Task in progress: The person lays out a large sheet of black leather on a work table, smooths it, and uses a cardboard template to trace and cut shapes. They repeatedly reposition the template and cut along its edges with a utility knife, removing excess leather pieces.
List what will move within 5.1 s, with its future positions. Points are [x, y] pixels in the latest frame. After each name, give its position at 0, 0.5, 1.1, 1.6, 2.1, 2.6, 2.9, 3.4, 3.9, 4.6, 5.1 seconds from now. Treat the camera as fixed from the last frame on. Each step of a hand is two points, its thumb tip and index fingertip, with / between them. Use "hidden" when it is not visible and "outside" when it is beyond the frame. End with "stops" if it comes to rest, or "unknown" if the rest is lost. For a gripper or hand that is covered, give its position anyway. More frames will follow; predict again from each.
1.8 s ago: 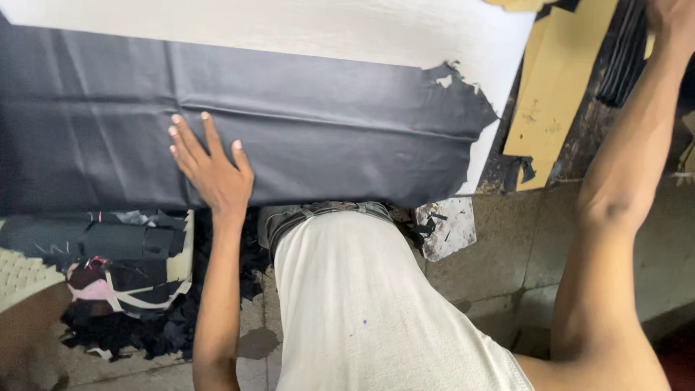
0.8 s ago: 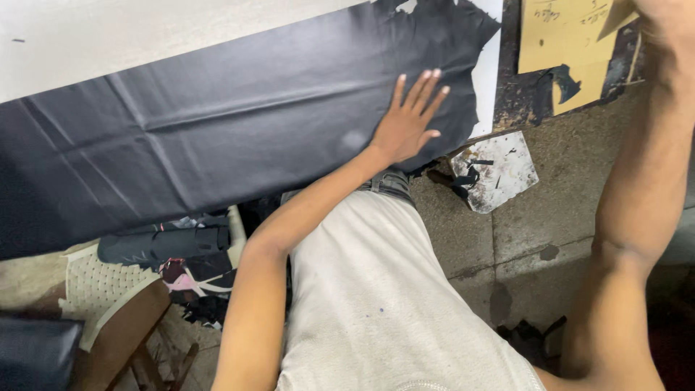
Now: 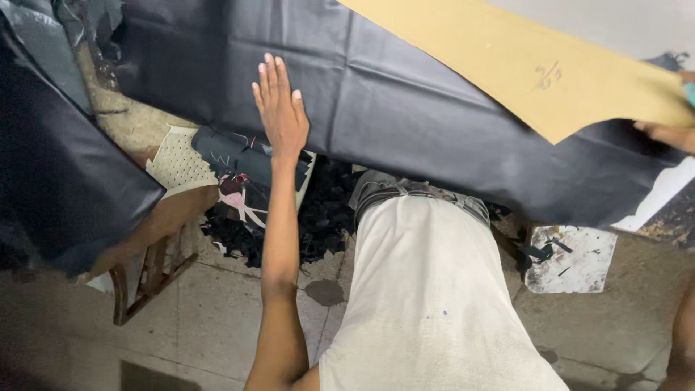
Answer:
large black leather sheet: [375, 92] [375, 92] [375, 92] [375, 92] [375, 92] [375, 92] [364, 114] [385, 125] [441, 135] stops
long tan cardboard template: [510, 60] [509, 58] [413, 54] [405, 62] [400, 71] [399, 66] [391, 63] [400, 73] [475, 94] [458, 82] [452, 81]
teal utility knife: [688, 93] outside [637, 67] [622, 131] [610, 138] [603, 128] outside outside [675, 155] [654, 150] [646, 148]
left hand: [295, 90]/[276, 60] [310, 95]/[281, 66] [316, 53]/[271, 20] [299, 67]/[265, 27] [287, 66]/[256, 28] [284, 55]/[242, 19] [288, 49]/[242, 14] [290, 52]/[248, 22] [335, 85]/[301, 54] [325, 72]/[292, 46] [315, 71]/[283, 47]
right hand: [637, 125]/[642, 110] [638, 121]/[656, 84] [578, 93]/[613, 62] [592, 120]/[614, 111] [578, 129]/[605, 128] [582, 121]/[603, 116] [649, 124]/outside [692, 134]/outside [646, 150]/[688, 130] [629, 134]/[668, 125] [619, 136]/[655, 125]

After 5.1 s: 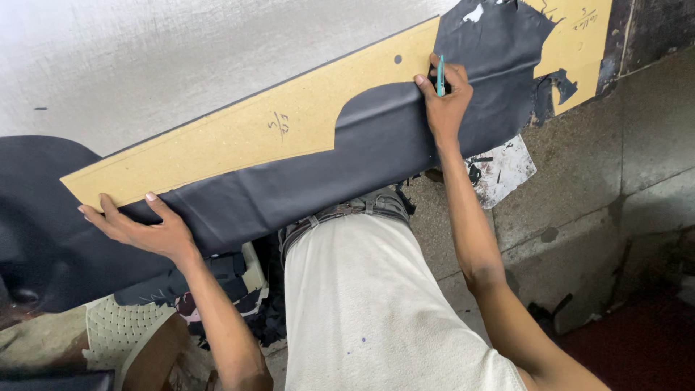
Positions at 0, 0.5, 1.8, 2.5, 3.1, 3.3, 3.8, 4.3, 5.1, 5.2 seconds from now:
long tan cardboard template: [261, 127] [261, 128] [260, 124] [311, 95] [262, 126] [262, 126] [159, 194] [249, 133] [262, 127] [265, 124]
teal utility knife: [440, 76] [439, 74] [410, 46] [407, 46] [351, 142] [350, 147] [281, 250] [395, 111] [425, 81] [439, 75]
left hand: [146, 194]/[101, 197] [148, 194]/[102, 195] [193, 226]/[155, 217] [132, 235]/[85, 227] [216, 163]/[115, 175] [204, 169]/[100, 174] [179, 181]/[72, 185] [173, 182]/[64, 183] [198, 170]/[97, 172] [209, 163]/[105, 171]
right hand: [417, 79]/[432, 56] [416, 78]/[430, 55] [388, 86]/[424, 61] [387, 82]/[421, 53] [339, 144]/[341, 131] [335, 147]/[336, 132] [295, 244]/[275, 229] [383, 108]/[386, 94] [414, 84]/[424, 60] [421, 75]/[432, 50]

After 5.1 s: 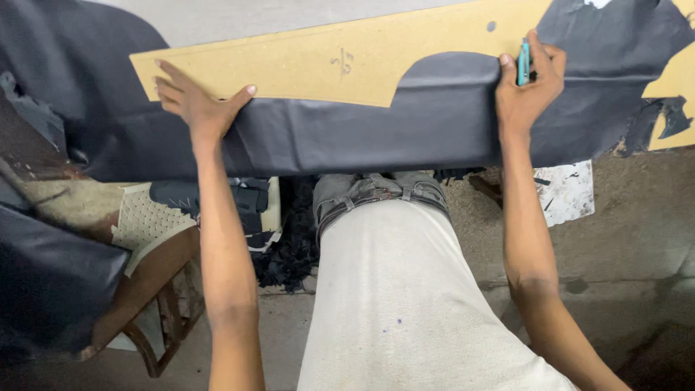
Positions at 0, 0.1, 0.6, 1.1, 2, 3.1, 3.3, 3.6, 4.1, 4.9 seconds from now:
teal utility knife: [523, 63] [544, 59] [178, 34] outside [168, 42] [659, 9] [594, 27] [538, 24] [488, 98] [389, 103]
left hand: [251, 94]/[159, 66] [263, 90]/[165, 66] [290, 76]/[210, 56] [309, 76]/[251, 56] [300, 80]/[232, 63] [247, 87]/[228, 65] [451, 75]/[489, 17] [461, 70]/[511, 19] [465, 69]/[498, 30] [265, 63]/[186, 32]
right hand: [508, 63]/[532, 36] [521, 54]/[547, 24] [201, 63]/[181, 64] [193, 64]/[179, 65] [184, 51]/[158, 32] [594, 12]/outside [584, 22]/[593, 3] [530, 29]/[541, 13] [490, 93]/[494, 88] [387, 101]/[387, 93]

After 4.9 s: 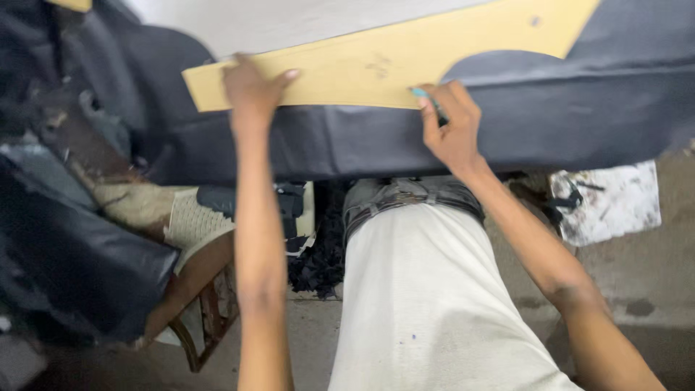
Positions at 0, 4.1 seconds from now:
left hand: [302, 69]/[230, 46] [381, 104]/[377, 60]
right hand: [425, 99]/[425, 91] [593, 89]/[592, 92]

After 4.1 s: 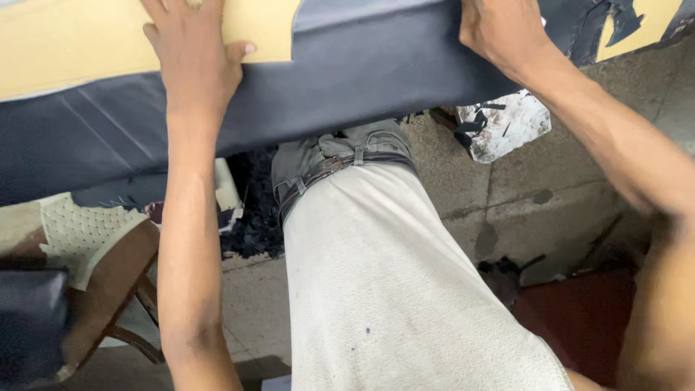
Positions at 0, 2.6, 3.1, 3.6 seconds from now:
left hand: [239, 53]/outside [292, 193]/[270, 152] unknown

